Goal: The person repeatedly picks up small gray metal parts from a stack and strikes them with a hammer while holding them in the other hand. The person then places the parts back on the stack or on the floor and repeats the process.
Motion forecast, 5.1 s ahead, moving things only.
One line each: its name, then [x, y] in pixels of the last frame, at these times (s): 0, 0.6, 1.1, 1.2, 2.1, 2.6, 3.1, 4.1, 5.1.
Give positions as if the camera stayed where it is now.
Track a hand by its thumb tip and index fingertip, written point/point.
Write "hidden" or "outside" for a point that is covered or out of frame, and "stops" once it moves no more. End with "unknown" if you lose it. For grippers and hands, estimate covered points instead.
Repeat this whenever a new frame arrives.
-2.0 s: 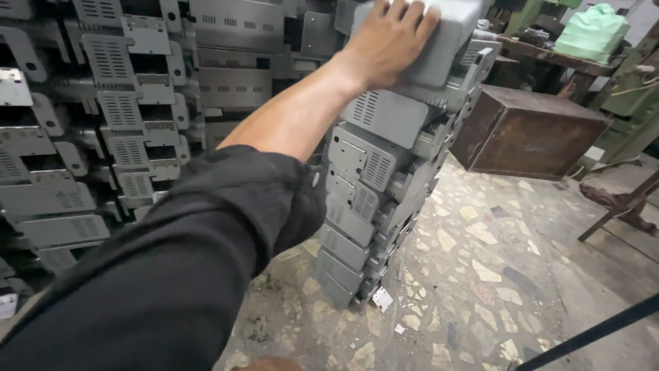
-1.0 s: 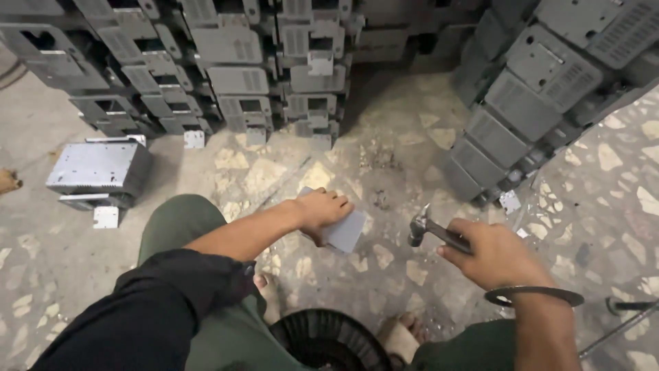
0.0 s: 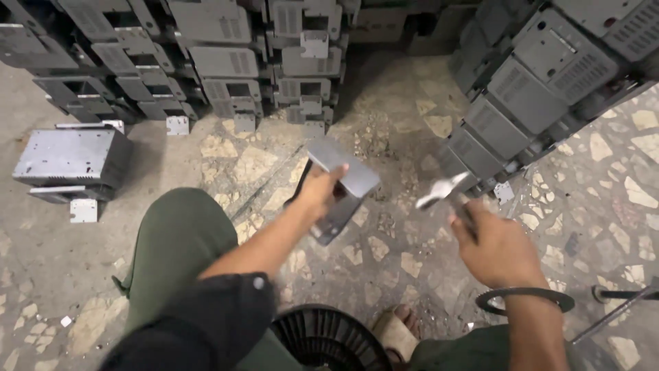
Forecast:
gray vented metal casing: [338, 188] [339, 65] [340, 69] [345, 70] [345, 56] [351, 58] [349, 57] [351, 76] [347, 57]
hammer with dark handle: [460, 209] [489, 125] [500, 101] [511, 99] [447, 107] [485, 105] [517, 95] [483, 104] [449, 107]
left hand: [343, 169]/[340, 165] [352, 88]/[350, 60] [354, 84]/[350, 68] [360, 85]/[355, 68] [361, 73]/[358, 55] [361, 76]/[359, 56] [358, 74]/[355, 55] [352, 74]/[354, 70] [352, 67]/[353, 54]
right hand: [460, 225]/[467, 219] [480, 132]/[500, 91] [477, 119]/[511, 84] [482, 115]/[510, 87] [440, 131]/[467, 84] [472, 127]/[498, 83] [496, 117]/[541, 68] [454, 126]/[503, 79] [448, 125]/[481, 78]

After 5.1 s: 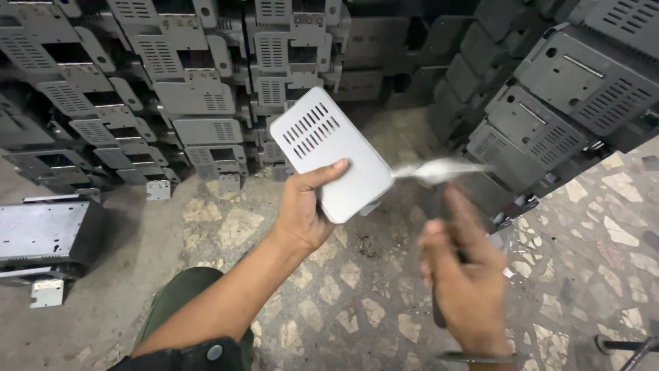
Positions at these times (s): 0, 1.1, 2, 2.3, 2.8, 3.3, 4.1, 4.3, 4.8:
gray vented metal casing: [332, 155] [318, 152] [313, 153] [319, 159] [312, 159] [316, 150] [318, 155] [323, 153] [323, 153]
hammer with dark handle: [441, 211] [440, 212] [442, 209] [408, 227] [401, 228] [418, 218] [434, 219] [488, 212] [459, 214]
left hand: [338, 168]/[337, 148] [330, 167]/[330, 147] [323, 164]/[322, 146] [331, 168]/[330, 152] [328, 169]/[323, 152] [336, 175]/[327, 156] [335, 178]/[325, 146] [339, 177]/[328, 145] [339, 175]/[331, 144]
right hand: [442, 232]/[469, 183] [434, 236]/[460, 187] [429, 237]/[463, 188] [395, 244]/[427, 199] [384, 250]/[409, 207] [405, 240]/[421, 201] [426, 238]/[443, 193] [460, 234]/[494, 187] [444, 238]/[470, 191]

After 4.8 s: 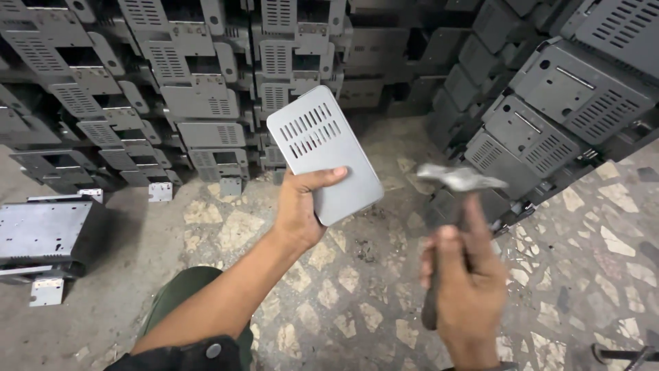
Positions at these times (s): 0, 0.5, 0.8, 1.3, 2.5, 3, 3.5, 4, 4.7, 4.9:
gray vented metal casing: [324, 156] [316, 154] [322, 154] [337, 170] [374, 228] [374, 224] [375, 233] [351, 320] [513, 222] [490, 218]
hammer with dark handle: [454, 214] [459, 215] [468, 210] [459, 216] [504, 220] [532, 214] [513, 245] [436, 320] [532, 308] [537, 294]
left hand: [339, 176]/[332, 147] [332, 170]/[328, 149] [336, 176]/[328, 146] [346, 195]/[347, 170] [363, 260]/[371, 229] [365, 254]/[376, 227] [361, 266]/[378, 241] [306, 320]/[329, 318] [382, 226]/[395, 233] [376, 216]/[401, 216]
right hand: [439, 238]/[464, 193] [447, 233]/[477, 188] [455, 232]/[474, 184] [459, 232]/[469, 189] [502, 238]/[521, 188] [515, 234]/[555, 190] [481, 232]/[485, 230] [414, 294]/[402, 285] [597, 260]/[575, 238] [552, 268]/[531, 244]

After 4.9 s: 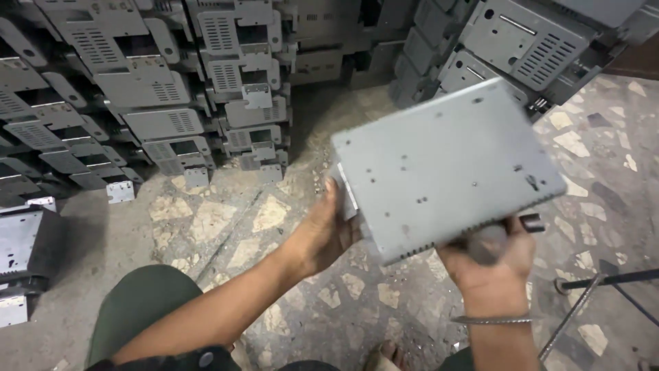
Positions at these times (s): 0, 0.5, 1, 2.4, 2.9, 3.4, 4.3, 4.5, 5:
gray vented metal casing: [445, 170] [308, 176] [298, 153] [291, 153] [288, 153] [284, 150] [286, 150] stops
hammer with dark handle: [494, 237] [396, 261] [420, 204] [410, 206] [431, 199] [444, 204] [470, 190] [391, 210] [396, 210]
left hand: [330, 181]/[362, 180] [303, 159]/[305, 160] [304, 160]/[303, 145] [297, 155]/[296, 143] [292, 153]/[292, 140] [288, 149]/[286, 136] [295, 153]/[294, 142] stops
right hand: [506, 211]/[487, 191] [401, 219]/[395, 220] [401, 212]/[394, 216] [391, 204]/[394, 222] [397, 203]/[394, 208] [403, 201]/[404, 208] [428, 181]/[426, 193] [374, 211]/[375, 230] [379, 214]/[378, 227]

